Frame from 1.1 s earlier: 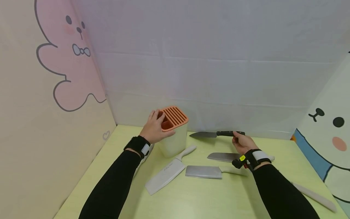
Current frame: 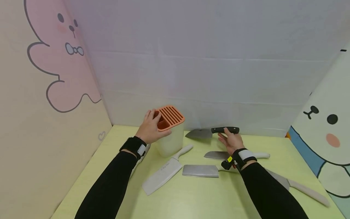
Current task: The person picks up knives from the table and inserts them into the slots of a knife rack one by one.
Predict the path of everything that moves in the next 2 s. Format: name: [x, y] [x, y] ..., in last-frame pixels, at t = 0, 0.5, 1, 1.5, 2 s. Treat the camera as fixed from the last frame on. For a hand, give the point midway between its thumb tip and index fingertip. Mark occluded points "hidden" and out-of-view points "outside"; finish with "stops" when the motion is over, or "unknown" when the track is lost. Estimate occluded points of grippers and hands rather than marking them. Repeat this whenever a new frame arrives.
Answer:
black-handled knife: [212, 131] [214, 129] [223, 113] [220, 101] [207, 95]
right hand: [226, 128] [225, 123] [236, 109] [234, 95] [221, 87]

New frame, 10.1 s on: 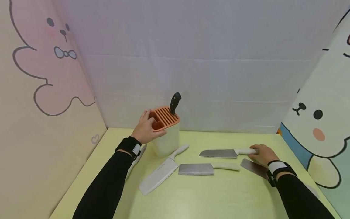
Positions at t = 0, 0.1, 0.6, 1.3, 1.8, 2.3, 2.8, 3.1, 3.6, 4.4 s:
white-handled santoku knife: [231, 153] [231, 153] [229, 151] [231, 144] [235, 144] [238, 145] [238, 145] [238, 142] [240, 130] [233, 112]
right hand: [248, 153] [248, 153] [247, 154] [252, 142] [258, 137] [254, 141] [255, 139] [255, 134] [260, 123] [256, 98]

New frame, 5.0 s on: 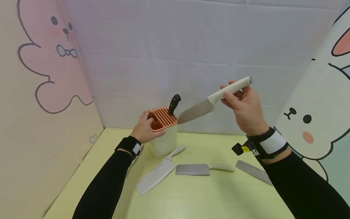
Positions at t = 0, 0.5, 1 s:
white-handled santoku knife: hidden [193, 99] [185, 102]

